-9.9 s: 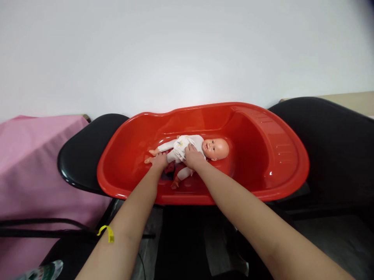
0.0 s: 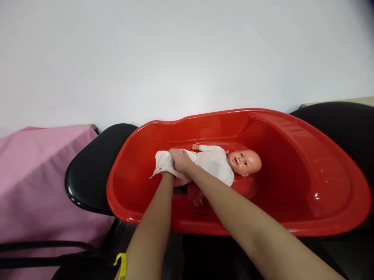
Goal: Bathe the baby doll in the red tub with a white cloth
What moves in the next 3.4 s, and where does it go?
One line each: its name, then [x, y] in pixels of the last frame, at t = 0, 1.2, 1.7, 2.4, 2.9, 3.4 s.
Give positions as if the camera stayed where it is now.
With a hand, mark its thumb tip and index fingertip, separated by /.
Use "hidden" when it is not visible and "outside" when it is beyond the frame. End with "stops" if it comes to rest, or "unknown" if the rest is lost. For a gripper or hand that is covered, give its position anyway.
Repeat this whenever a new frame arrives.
white cloth: [164, 163] [171, 162] [174, 165] [171, 156] stops
left hand: [176, 150]/[172, 155] [166, 157]/[166, 159] [171, 161]/[172, 163] [174, 152]/[171, 153] [171, 151]/[171, 156] [175, 152]/[174, 153]
right hand: [174, 162]/[169, 156] [177, 163]/[177, 160] [179, 164]/[178, 162] [180, 158]/[179, 156] [179, 165]/[179, 160] [180, 161]/[181, 157]

